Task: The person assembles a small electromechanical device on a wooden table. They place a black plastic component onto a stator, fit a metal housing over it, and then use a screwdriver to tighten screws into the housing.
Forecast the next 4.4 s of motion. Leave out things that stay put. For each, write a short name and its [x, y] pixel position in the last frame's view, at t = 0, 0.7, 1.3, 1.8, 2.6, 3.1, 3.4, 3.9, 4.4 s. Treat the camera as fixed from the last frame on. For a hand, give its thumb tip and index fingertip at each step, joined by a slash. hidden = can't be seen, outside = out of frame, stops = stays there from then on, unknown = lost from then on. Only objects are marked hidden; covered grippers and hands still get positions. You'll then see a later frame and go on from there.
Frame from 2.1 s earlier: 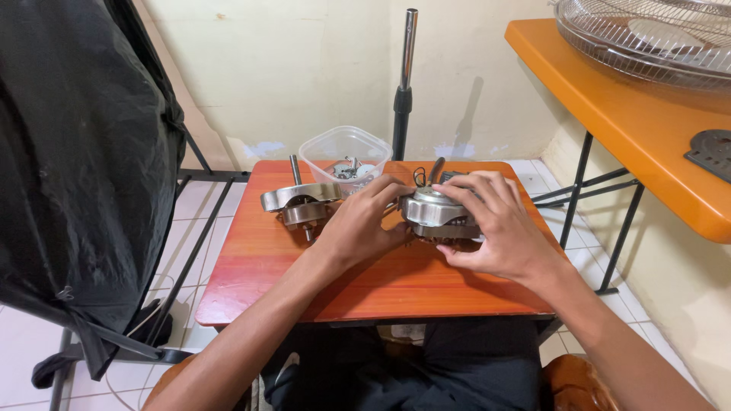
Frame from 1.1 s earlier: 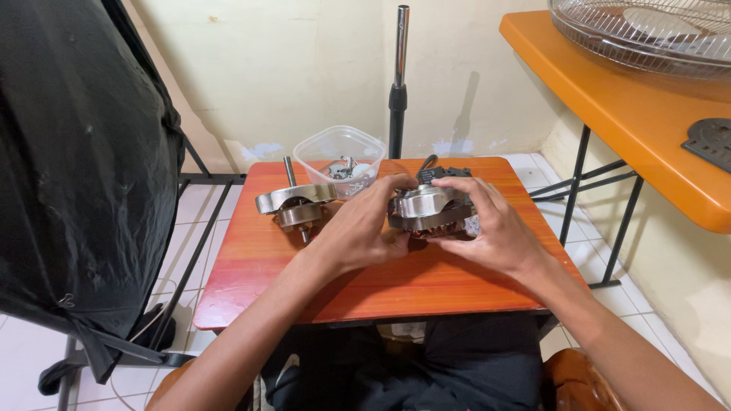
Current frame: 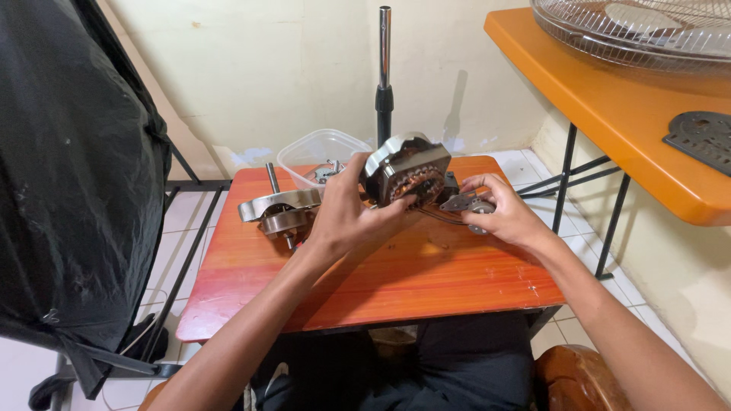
copper-wound stator with rear housing: [408, 171] [393, 121] [407, 84] [399, 94] [415, 140] [404, 160] [408, 183] [415, 203] [420, 203]
small round motor with black plastic bracket: [464, 201] [428, 210] [428, 210] [428, 210] [418, 214] [486, 185] [480, 176] stops
left hand: [407, 200]/[384, 164] [404, 156]/[371, 122] [415, 122]/[378, 84] [413, 147]/[362, 87] [421, 185]/[382, 122] [410, 189]/[379, 148] [405, 208]/[384, 162] [409, 212]/[394, 160] [329, 170]/[303, 143]
right hand: [462, 216]/[463, 189] [457, 189]/[448, 187] [413, 166]/[412, 129] [445, 139]/[431, 126] [395, 251]/[404, 210] [472, 218]/[467, 190] [475, 190]/[459, 162] [432, 207]/[430, 168] [437, 212]/[440, 162]

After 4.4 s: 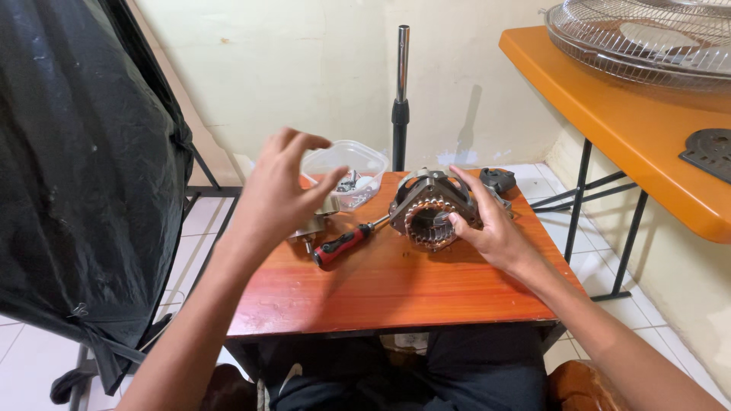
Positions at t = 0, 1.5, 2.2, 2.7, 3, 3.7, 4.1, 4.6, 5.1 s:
copper-wound stator with rear housing: [432, 210] [449, 205] [446, 204] [448, 205] [449, 204] [453, 201] [458, 209] stops
metal front housing with rotor and shaft: [318, 215] [287, 211] [302, 193] [324, 193] [339, 199] [378, 213] [387, 204] [409, 206] [411, 205]
left hand: [346, 176]/[321, 150] [321, 231]/[325, 192] [351, 208]/[351, 169] [367, 214]/[363, 170] [377, 219]/[372, 174] [415, 240]/[383, 191] [425, 214]/[392, 174] [428, 221]/[400, 172] [439, 211]/[421, 159]
right hand: [449, 220]/[453, 171] [464, 192]/[470, 171] [464, 191]/[468, 165] [473, 216]/[470, 169] [469, 207]/[467, 165] [462, 204]/[465, 160] [456, 207]/[476, 191] [456, 210]/[474, 187] [460, 207]/[462, 188]

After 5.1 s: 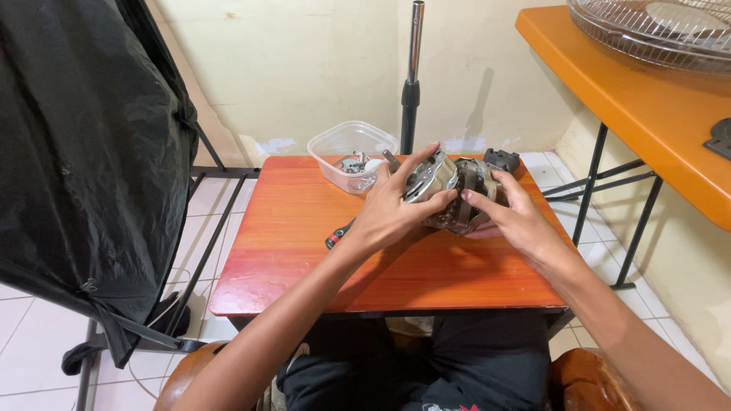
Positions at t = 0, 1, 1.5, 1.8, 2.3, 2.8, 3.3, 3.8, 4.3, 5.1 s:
metal front housing with rotor and shaft: [431, 185] [438, 183] [439, 188] [434, 191] [436, 191] [434, 191] [428, 188] [424, 192] [426, 192] [434, 202]
left hand: [451, 195]/[433, 142] [452, 191]/[432, 143] [458, 208]/[429, 143] [452, 221]/[434, 145] [457, 213]/[438, 155] [444, 219]/[417, 152] [446, 216]/[417, 150] [439, 184]/[405, 168] [427, 242]/[433, 155] [422, 244]/[451, 156]
right hand: [471, 193]/[473, 174] [478, 185]/[470, 172] [490, 184]/[479, 176] [486, 188]/[485, 186] [487, 187]/[487, 186] [482, 189]/[487, 186] [480, 189]/[483, 186] [465, 197]/[486, 191] [467, 196]/[481, 190] [461, 207]/[484, 185]

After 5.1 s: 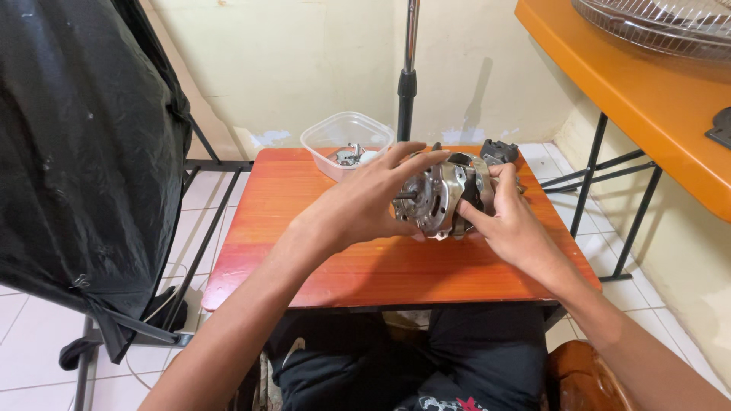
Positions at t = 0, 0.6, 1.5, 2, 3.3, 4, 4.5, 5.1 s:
copper-wound stator with rear housing: [473, 192] [477, 186] [476, 187] [453, 190] [448, 206] [454, 208] [461, 211] [462, 209]
metal front housing with rotor and shaft: [432, 195] [436, 187] [439, 190] [413, 188] [410, 213] [414, 221] [417, 212] [421, 208]
left hand: [420, 238]/[449, 149] [401, 188]/[409, 180] [428, 244]/[454, 143] [431, 173]/[402, 192] [407, 257]/[414, 175] [397, 262]/[423, 187] [412, 252]/[424, 166] [423, 231]/[422, 166]
right hand: [459, 201]/[483, 178] [470, 190]/[473, 166] [468, 186]/[476, 168] [449, 202]/[470, 171] [440, 234]/[438, 166] [443, 242]/[431, 164] [442, 248]/[447, 175] [441, 245]/[458, 173]

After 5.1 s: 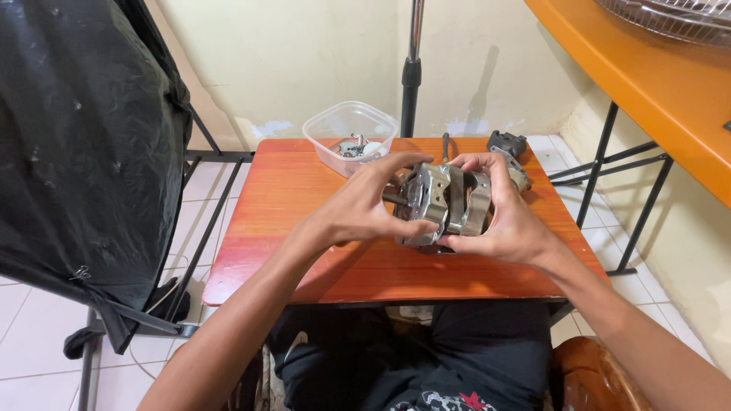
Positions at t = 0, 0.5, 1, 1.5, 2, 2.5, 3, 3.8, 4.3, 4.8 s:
copper-wound stator with rear housing: [466, 205] [460, 204] [456, 203] [454, 202] [466, 185] [461, 186] [452, 183] stops
metal front housing with rotor and shaft: [424, 204] [421, 203] [418, 204] [416, 203] [432, 187] [427, 180] [418, 183] [421, 182] stops
left hand: [426, 228]/[426, 161] [424, 224]/[426, 160] [427, 211]/[409, 166] [430, 205]/[409, 169] [458, 215]/[413, 156] [439, 232]/[448, 144] [436, 232]/[433, 139] [444, 229]/[434, 138] [440, 229]/[432, 136] [441, 237]/[431, 140]
right hand: [444, 242]/[463, 168] [442, 237]/[469, 170] [458, 244]/[452, 151] [456, 232]/[464, 141] [470, 183]/[471, 128] [472, 176]/[482, 123] [456, 179]/[469, 120] [471, 173]/[466, 125] [469, 180]/[464, 126] [460, 168]/[460, 126]

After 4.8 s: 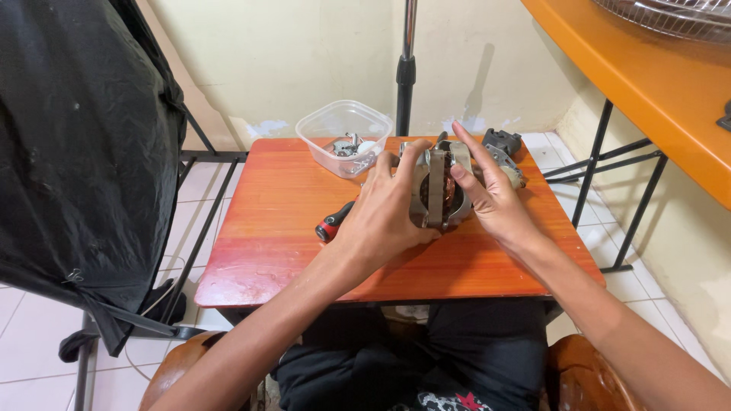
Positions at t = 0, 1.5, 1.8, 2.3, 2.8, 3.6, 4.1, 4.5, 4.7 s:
copper-wound stator with rear housing: [449, 185] [448, 185] [449, 183] [444, 187] [444, 195] [439, 195] [443, 197] [462, 197] [473, 190]
metal front housing with rotor and shaft: [417, 188] [431, 163] [432, 162] [415, 172] [413, 184] [407, 194] [410, 198] [424, 198] [440, 194]
left hand: [437, 238]/[426, 140] [440, 232]/[424, 142] [449, 215]/[417, 156] [448, 236]/[398, 167] [434, 223]/[401, 168] [404, 240]/[414, 146] [379, 231]/[412, 151] [387, 210]/[415, 148] [418, 207]/[421, 147]
right hand: [456, 168]/[455, 126] [472, 136]/[443, 141] [474, 134]/[446, 143] [431, 214]/[442, 146] [440, 204]/[439, 147] [427, 214]/[438, 139] [431, 240]/[453, 139] [425, 237]/[468, 171] [454, 191]/[470, 155]

